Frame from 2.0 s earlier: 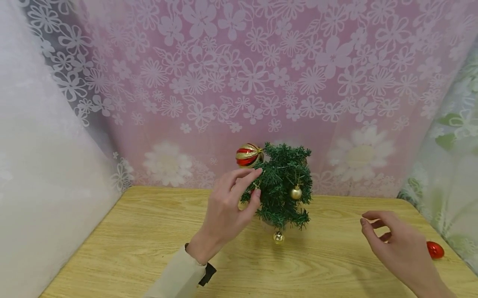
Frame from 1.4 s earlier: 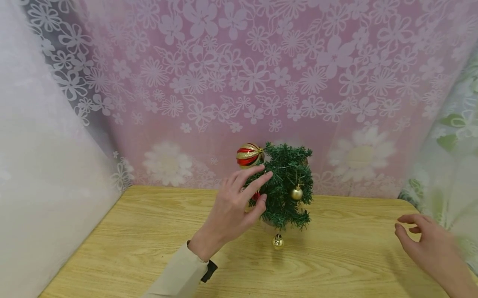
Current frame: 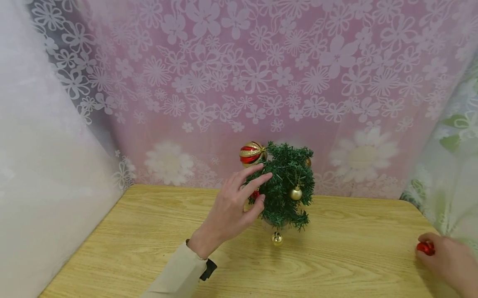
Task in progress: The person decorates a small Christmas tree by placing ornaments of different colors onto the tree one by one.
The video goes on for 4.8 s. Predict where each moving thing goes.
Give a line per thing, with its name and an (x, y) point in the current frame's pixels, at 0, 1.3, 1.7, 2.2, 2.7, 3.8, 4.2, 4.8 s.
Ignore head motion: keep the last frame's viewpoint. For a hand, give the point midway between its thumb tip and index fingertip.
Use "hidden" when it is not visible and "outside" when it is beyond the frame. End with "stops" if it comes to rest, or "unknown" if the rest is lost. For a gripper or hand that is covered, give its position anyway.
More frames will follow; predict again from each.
shiny red ball ornament: (426, 248) (384, 223) (370, 219) (357, 217) (338, 221) (309, 233) (306, 236) (304, 240)
left hand: (272, 185) (273, 187) (274, 187) (273, 187) (272, 193) (295, 229) (297, 232) (289, 230)
right hand: (423, 248) (380, 222) (372, 222) (359, 223) (342, 227) (313, 240) stops

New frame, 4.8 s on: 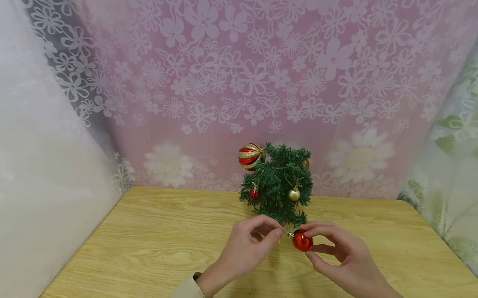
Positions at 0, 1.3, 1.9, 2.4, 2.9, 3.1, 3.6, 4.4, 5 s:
shiny red ball ornament: (302, 240) (302, 240) (303, 241) (304, 242) (310, 249) (311, 251) (310, 251) (283, 242) (278, 228)
left hand: (288, 230) (282, 230) (282, 230) (283, 232) (287, 237) (287, 238) (286, 239) (283, 229) (277, 206)
right hand: (311, 243) (309, 242) (307, 242) (304, 243) (301, 246) (299, 246) (299, 246) (295, 235) (288, 211)

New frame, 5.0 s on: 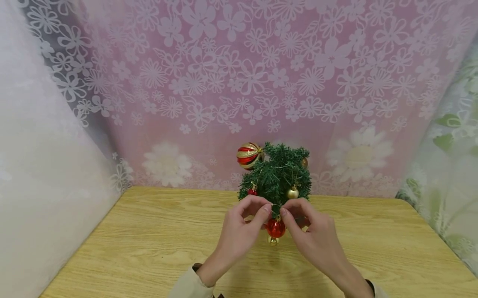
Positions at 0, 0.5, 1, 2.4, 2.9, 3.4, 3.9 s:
shiny red ball ornament: (276, 228) (276, 218) (273, 214) stops
left hand: (276, 205) (274, 192) (274, 190) (274, 195) (276, 200) (287, 205) (286, 201)
right hand: (287, 211) (284, 197) (284, 193) (285, 198) (296, 207) (313, 212) (314, 213)

